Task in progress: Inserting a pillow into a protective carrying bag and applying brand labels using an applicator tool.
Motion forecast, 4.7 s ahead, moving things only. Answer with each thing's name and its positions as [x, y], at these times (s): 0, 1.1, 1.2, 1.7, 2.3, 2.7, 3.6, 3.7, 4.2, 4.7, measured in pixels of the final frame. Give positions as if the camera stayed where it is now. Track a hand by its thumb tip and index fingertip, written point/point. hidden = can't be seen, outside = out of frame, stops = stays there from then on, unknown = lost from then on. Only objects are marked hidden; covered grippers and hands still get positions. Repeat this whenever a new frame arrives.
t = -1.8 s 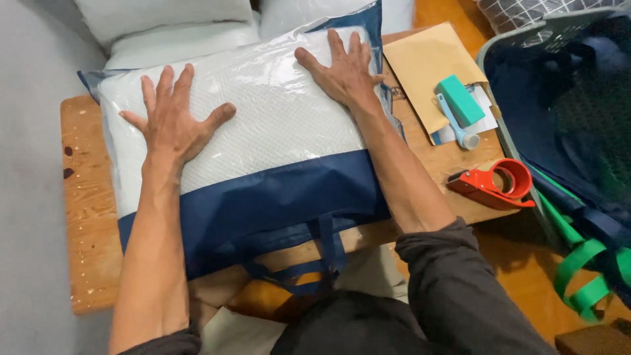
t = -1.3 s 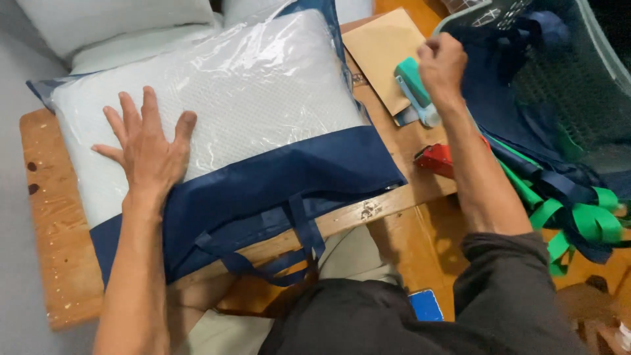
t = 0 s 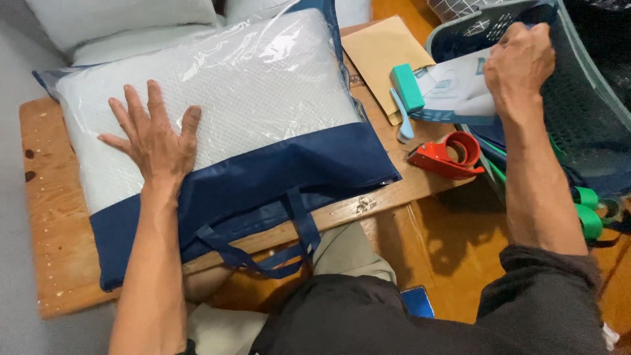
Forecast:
QOZY brand label card: [456, 89] [213, 117] [208, 115] [205, 124] [197, 136] [198, 132] [209, 126] [207, 123] [189, 114] [199, 124]
teal block applicator: [406, 88] [404, 82] [404, 82] [247, 78] [201, 49] [239, 78] [299, 75] [303, 77] [284, 63] [205, 67]
left hand: [194, 107]/[151, 84] [191, 111]/[168, 93] [191, 106]/[144, 60] [217, 148]/[173, 126] [218, 154]/[172, 124] [220, 153]/[177, 125] [228, 132]/[210, 104] [224, 141]/[199, 108] [225, 147]/[201, 121] [230, 153]/[205, 140]
right hand: [498, 41]/[507, 42] [400, 91]/[408, 83] [406, 91]/[411, 81] [277, 97]/[263, 82] [227, 61]/[221, 53] [260, 96]/[253, 84] [312, 94]/[315, 68] [316, 95]/[320, 69] [301, 83]/[298, 56] [224, 82]/[214, 73]

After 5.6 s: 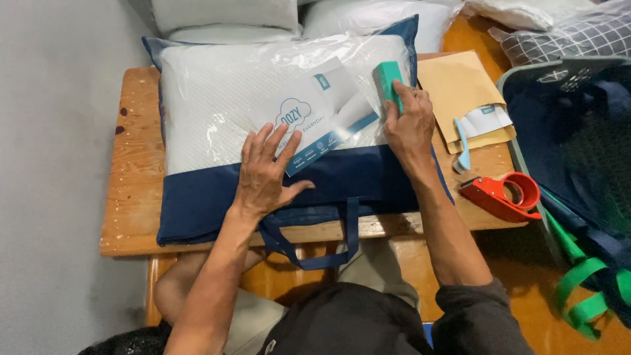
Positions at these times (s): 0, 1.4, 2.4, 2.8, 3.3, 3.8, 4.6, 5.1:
QOZY brand label card: [315, 116] [313, 95] [306, 105] [304, 107] [301, 93] [307, 101] [313, 92] [306, 95]
teal block applicator: [389, 84] [267, 100] [349, 59] [320, 48] [325, 89] [360, 65] [351, 46] [335, 76]
left hand: [315, 183]/[299, 131] [274, 124]/[279, 130] [277, 126]/[282, 137] [276, 129]/[281, 129] [322, 142]/[328, 142] [289, 126]/[285, 101] [329, 148]/[308, 113] [326, 151]/[289, 114]
right hand: [388, 103]/[395, 82] [290, 120]/[274, 98] [357, 75]/[357, 64] [331, 65]/[328, 56] [339, 114]/[335, 89] [377, 87]/[369, 63] [360, 61]/[359, 54] [342, 98]/[338, 80]

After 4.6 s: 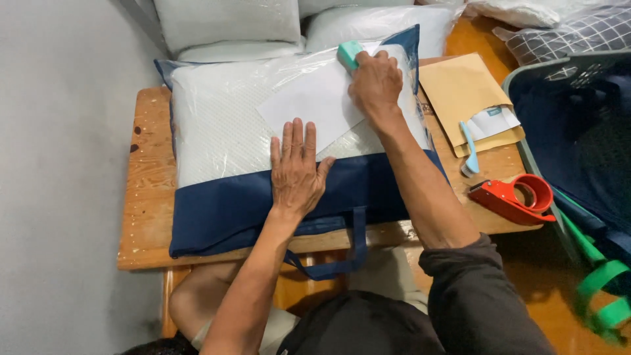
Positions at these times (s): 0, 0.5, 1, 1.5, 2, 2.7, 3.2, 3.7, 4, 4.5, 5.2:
navy and clear carrying bag with pillow: [299, 148] [299, 148] [299, 148] [299, 148] [299, 148] [299, 148] [299, 148] [306, 143] [314, 144] [314, 152] [303, 152]
QOZY brand label card: [315, 104] [309, 107] [319, 107] [320, 109] [347, 138] [352, 251] [403, 234] [433, 260] [380, 255] [340, 235] [310, 118]
teal block applicator: [352, 56] [336, 87] [329, 126] [495, 113] [496, 129] stops
left hand: [334, 157]/[311, 124] [330, 160]/[293, 125] [326, 163]/[294, 125] [330, 157]/[308, 128] [297, 181]/[306, 177] [332, 239]/[319, 222] [375, 250]/[368, 246] [374, 239]/[371, 229] [406, 280]/[410, 254] [433, 342]/[426, 289] outside/[445, 309]
right hand: [362, 70]/[360, 63] [344, 107]/[339, 91] [337, 148]/[329, 130] [498, 127]/[507, 107] [433, 153]/[449, 133] [382, 238]/[372, 229] [401, 250]/[395, 246] [437, 277]/[433, 282] [397, 289]/[414, 308] [351, 225]/[347, 230] [337, 195]/[332, 199]

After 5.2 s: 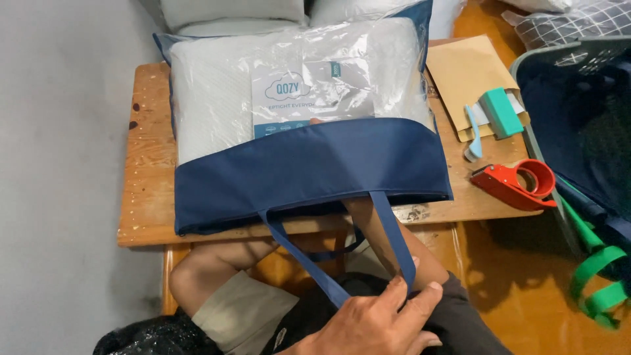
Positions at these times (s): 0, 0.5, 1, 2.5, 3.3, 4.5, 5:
left hand: [431, 344]/[441, 285] [426, 346]/[437, 290] [404, 332]/[411, 280] [157, 236]/[155, 236] [181, 221]/[178, 224] [181, 222]/[180, 223] [171, 220]/[167, 225]
right hand: [337, 177]/[331, 180] [335, 173]/[331, 177] [344, 180]/[342, 186] [246, 212]/[247, 184] [183, 236]/[193, 230] [182, 229]/[191, 232] [226, 230]/[231, 226]

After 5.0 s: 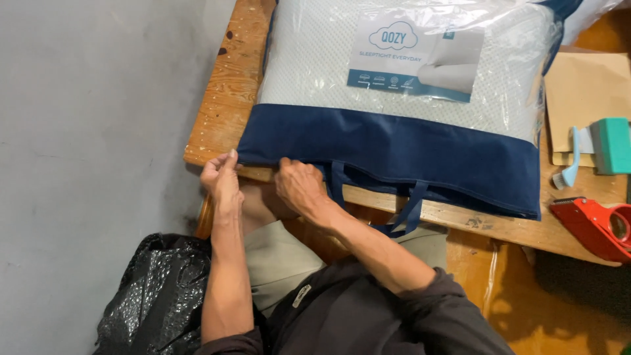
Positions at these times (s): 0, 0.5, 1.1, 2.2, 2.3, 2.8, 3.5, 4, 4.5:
navy and clear carrying bag with pillow: [399, 99] [398, 99] [399, 94] [391, 94] [392, 95] [391, 95] [392, 92] [391, 93] [385, 97]
left hand: [233, 151]/[228, 154] [227, 150]/[221, 157] [313, 152]/[309, 159] [312, 155]/[306, 153] [311, 156]/[304, 154] [379, 172]/[366, 172] [405, 167]/[397, 160] [410, 166]/[402, 164] [404, 176]/[389, 180]
right hand: [281, 176]/[286, 174] [334, 179]/[337, 180] [344, 177]/[337, 171] [404, 186]/[410, 190] [417, 187]/[423, 193] [421, 190]/[429, 181] [416, 182]/[420, 183] [423, 186]/[422, 182] [424, 193]/[423, 195]

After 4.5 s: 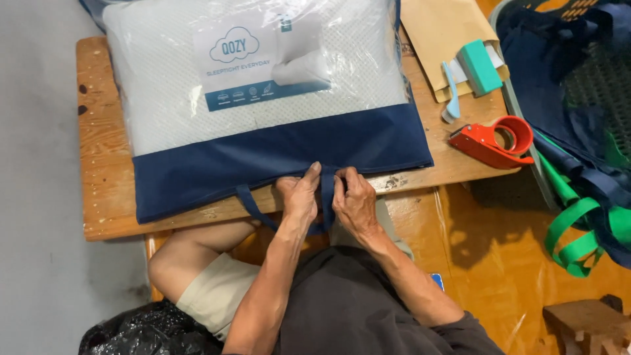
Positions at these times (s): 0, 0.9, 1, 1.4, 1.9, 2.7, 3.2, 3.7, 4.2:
left hand: [321, 165]/[310, 174] [316, 164]/[304, 169] [317, 166]/[304, 166] [316, 167]/[303, 163] [317, 163]/[309, 167] [316, 166]/[302, 160] [314, 168]/[304, 163] [314, 163]/[306, 172] [307, 167]/[299, 172]
right hand: [338, 177]/[339, 179] [382, 173]/[402, 174] [375, 175]/[402, 172] [364, 184]/[400, 164] [408, 170]/[414, 166] [379, 162]/[385, 165] [378, 159]/[383, 160] [434, 168]/[436, 171] [419, 116]/[426, 93]

